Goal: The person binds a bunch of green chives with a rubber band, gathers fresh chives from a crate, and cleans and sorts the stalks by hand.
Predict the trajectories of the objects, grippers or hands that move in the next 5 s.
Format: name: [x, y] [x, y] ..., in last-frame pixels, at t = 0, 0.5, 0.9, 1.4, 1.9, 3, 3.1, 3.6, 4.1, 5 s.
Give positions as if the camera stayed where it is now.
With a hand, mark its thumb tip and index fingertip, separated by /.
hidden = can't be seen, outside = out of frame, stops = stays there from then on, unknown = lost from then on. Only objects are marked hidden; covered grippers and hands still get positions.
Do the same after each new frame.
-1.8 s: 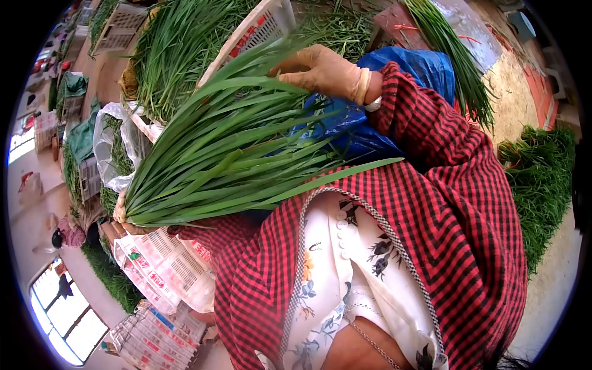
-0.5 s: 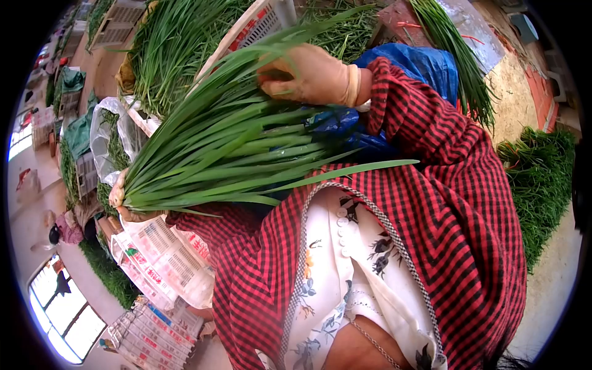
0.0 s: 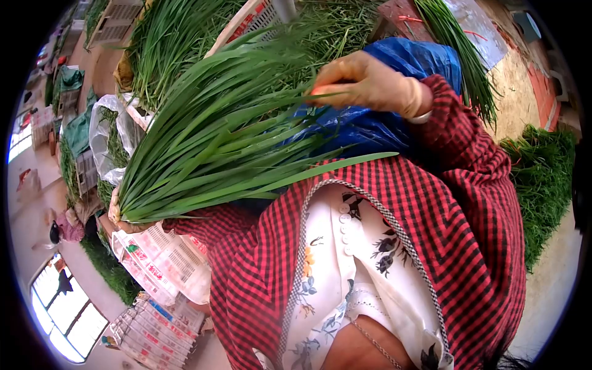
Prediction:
bunch of green chives: [215, 143] [200, 150] [201, 149] [229, 121] [187, 110] [214, 94] [199, 95] [196, 92] [197, 99] [209, 109]
left hand: [119, 222]/[113, 219] [119, 236]/[114, 236] [114, 216]/[111, 210] [122, 171]/[124, 159] [131, 115]/[113, 109] [130, 132]/[118, 130] [143, 152]/[127, 155] [153, 160]/[153, 160] [147, 176]/[143, 166] [136, 175]/[135, 154]
right hand: [319, 100]/[309, 95] [258, 147]/[245, 124] [250, 138]/[236, 124] [315, 75]/[309, 73] [220, 137]/[182, 28] [310, 62]/[296, 35] [332, 33]/[327, 18] [298, 44]/[290, 52] [293, 56]/[291, 48] [284, 15]/[279, 9]

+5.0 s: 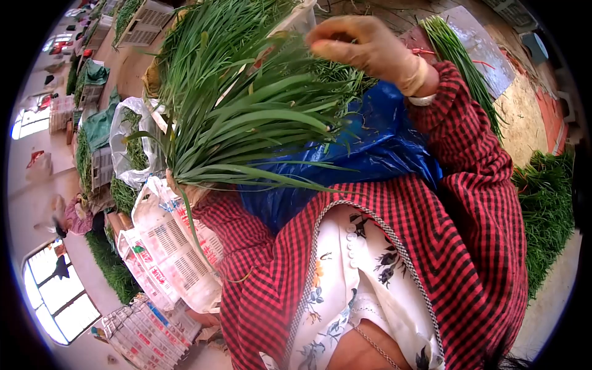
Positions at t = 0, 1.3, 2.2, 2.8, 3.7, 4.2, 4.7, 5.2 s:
bunch of green chives: [236, 125] [235, 128] [223, 128] [231, 113] [218, 105] [226, 117] [236, 126] [241, 123]
left hand: [159, 176]/[160, 156] [169, 162]/[173, 146] [174, 129]/[168, 125] [181, 111]/[162, 115] [173, 164]/[168, 161] [166, 176]/[167, 164] [165, 170]/[170, 161] [165, 162]/[168, 150]
right hand: [317, 48]/[312, 41] [262, 119]/[250, 109] [253, 91]/[243, 85] [269, 78]/[256, 76] [355, 78]/[350, 74] [307, 55]/[314, 82] [282, 152]/[283, 147] [302, 120]/[279, 115]

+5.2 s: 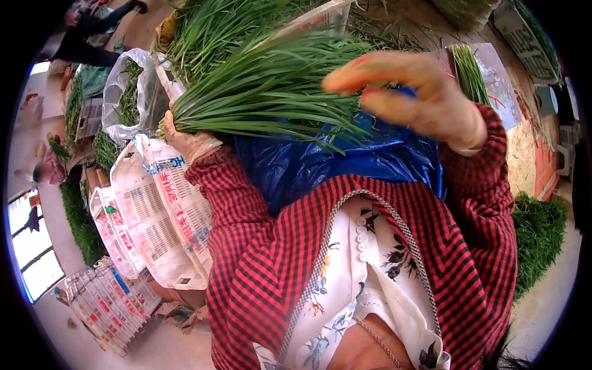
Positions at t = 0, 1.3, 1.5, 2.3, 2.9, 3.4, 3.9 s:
bunch of green chives: [257, 92] [261, 107] [259, 107] [260, 110] [262, 117] [260, 119] [263, 107]
left hand: [166, 115]/[173, 103] [162, 110]/[160, 101] [164, 105]/[161, 95] [149, 119]/[158, 110] [148, 134]/[157, 119] [144, 142]/[149, 128] [148, 135]/[160, 121]
right hand: [365, 96]/[340, 85] [390, 72]/[380, 84] [316, 121]/[316, 115] [393, 69]/[381, 67] [368, 96]/[359, 90] [345, 113]/[342, 106] [392, 46]/[383, 39]

